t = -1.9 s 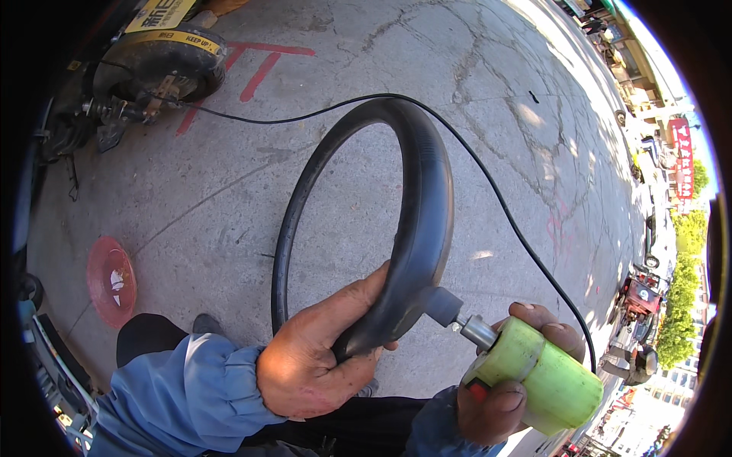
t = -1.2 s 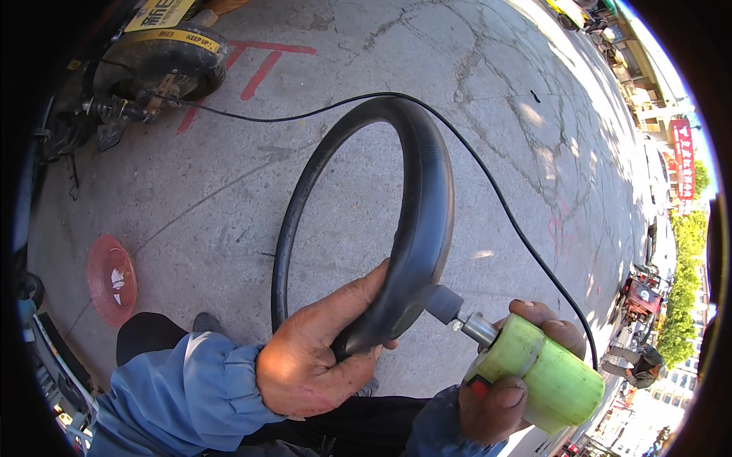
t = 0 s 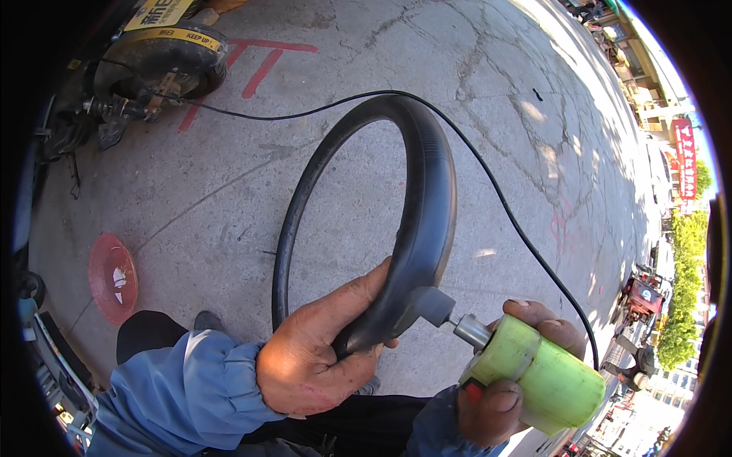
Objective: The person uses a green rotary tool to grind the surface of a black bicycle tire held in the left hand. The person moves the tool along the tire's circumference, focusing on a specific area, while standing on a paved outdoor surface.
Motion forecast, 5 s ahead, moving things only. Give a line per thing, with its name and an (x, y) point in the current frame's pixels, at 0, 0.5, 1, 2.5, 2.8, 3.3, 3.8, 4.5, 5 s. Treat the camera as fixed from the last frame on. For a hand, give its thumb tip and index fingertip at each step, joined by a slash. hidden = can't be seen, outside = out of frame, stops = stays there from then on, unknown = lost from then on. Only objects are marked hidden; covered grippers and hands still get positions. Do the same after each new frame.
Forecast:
green corded rotary tool: (525, 368) (533, 362) (521, 368) (524, 363) (530, 358) (522, 362) (529, 357) stops
right hand: (478, 376)/(554, 321) (513, 363)/(576, 312) (470, 383)/(550, 319) (494, 363)/(566, 314) (505, 368)/(561, 311) (482, 382)/(544, 313) (497, 376)/(555, 311) (516, 369)/(562, 307) (494, 376)/(551, 310)

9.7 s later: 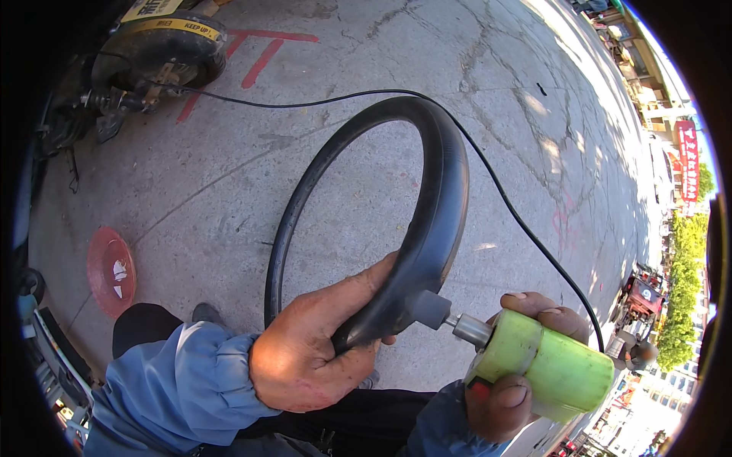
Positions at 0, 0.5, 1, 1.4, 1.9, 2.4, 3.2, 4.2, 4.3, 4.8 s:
green corded rotary tool: (532, 358) (534, 356) (528, 358) (529, 357) (527, 359) (522, 362) (531, 356) (522, 365) (525, 363) (514, 368)
left hand: (369, 341)/(400, 262) (366, 343)/(401, 262) (360, 343)/(400, 262) (361, 347)/(399, 260) (359, 344)/(399, 262) (359, 344)/(399, 260) (357, 347)/(396, 258) (356, 344)/(393, 250) stops
right hand: (500, 381)/(554, 308) (502, 379)/(556, 307) (494, 385)/(550, 309) (496, 385)/(550, 307) (489, 386)/(548, 307) (477, 395)/(545, 312) (488, 385)/(552, 309) (484, 411)/(541, 305) (479, 403)/(544, 308) (470, 431)/(532, 310)

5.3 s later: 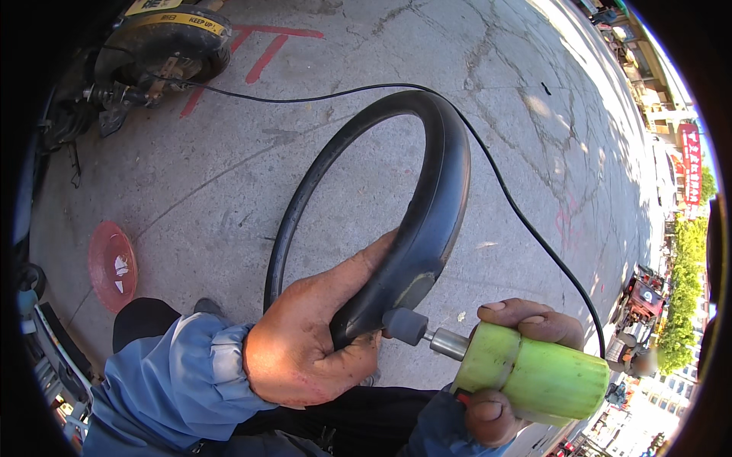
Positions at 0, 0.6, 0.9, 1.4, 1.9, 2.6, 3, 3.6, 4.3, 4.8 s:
black rubber inner tube: (438, 203) (421, 198) (427, 199) (427, 200) (429, 201) (426, 200) (420, 194) (413, 188) (427, 196) (430, 196)
green corded rotary tool: (520, 367) (536, 333) (530, 324) (529, 328) (525, 337) (525, 332) (519, 341) (541, 330) (538, 338) (539, 338)
left hand: (359, 338)/(389, 243) (358, 331)/(387, 228) (366, 334)/(386, 237) (358, 334)/(385, 235) (361, 332)/(393, 236) (357, 331)/(390, 240) (376, 330)/(388, 229) (353, 336)/(382, 224) (354, 333)/(389, 237) (355, 336)/(390, 236)
right hand: (475, 426)/(533, 311) (534, 371)/(551, 284) (529, 365)/(541, 275) (523, 372)/(537, 280) (515, 384)/(533, 287) (509, 372)/(538, 278) (504, 393)/(527, 292) (533, 360)/(553, 278) (533, 376)/(556, 291) (535, 374)/(558, 293)

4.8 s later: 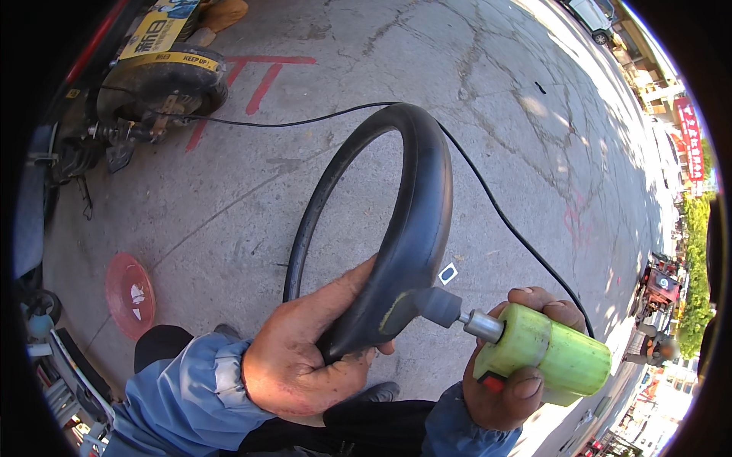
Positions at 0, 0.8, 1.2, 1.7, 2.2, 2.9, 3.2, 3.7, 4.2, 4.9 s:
right hand: (526, 383)/(556, 299) (521, 385)/(554, 293) (520, 384)/(554, 291) (528, 390)/(554, 299) (521, 383)/(556, 293) (520, 383)/(552, 291) (523, 381)/(553, 291) (528, 376)/(558, 290) (531, 384)/(552, 295) (528, 377)/(575, 308)

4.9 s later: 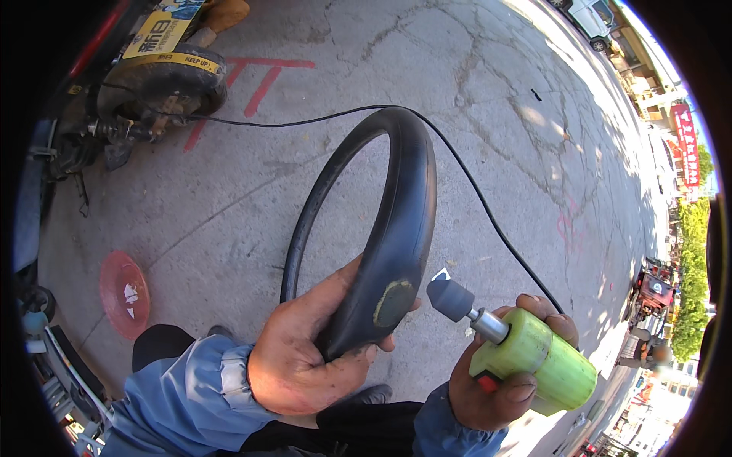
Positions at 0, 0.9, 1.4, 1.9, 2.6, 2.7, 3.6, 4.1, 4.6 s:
black rubber inner tube: (404, 219) (310, 199) (313, 198) (325, 197) (329, 197) (331, 197) stops
green corded rotary tool: (527, 352) (468, 362) (479, 365) (474, 365) (471, 365) (471, 366) (472, 366) (462, 368) (469, 365)
left hand: (363, 350)/(381, 255) (367, 335)/(342, 252) (365, 333)/(343, 250) (366, 330)/(355, 262) (366, 330)/(352, 259) (366, 331)/(353, 260) (366, 326)/(352, 250) (367, 329)/(349, 255) (367, 332)/(354, 256)
right hand: (514, 376)/(561, 311) (436, 407)/(514, 319) (456, 410)/(526, 319) (451, 409)/(523, 311) (446, 407)/(518, 323) (446, 408)/(518, 325) (445, 408)/(518, 323) (436, 410)/(512, 322) (445, 406)/(515, 321)

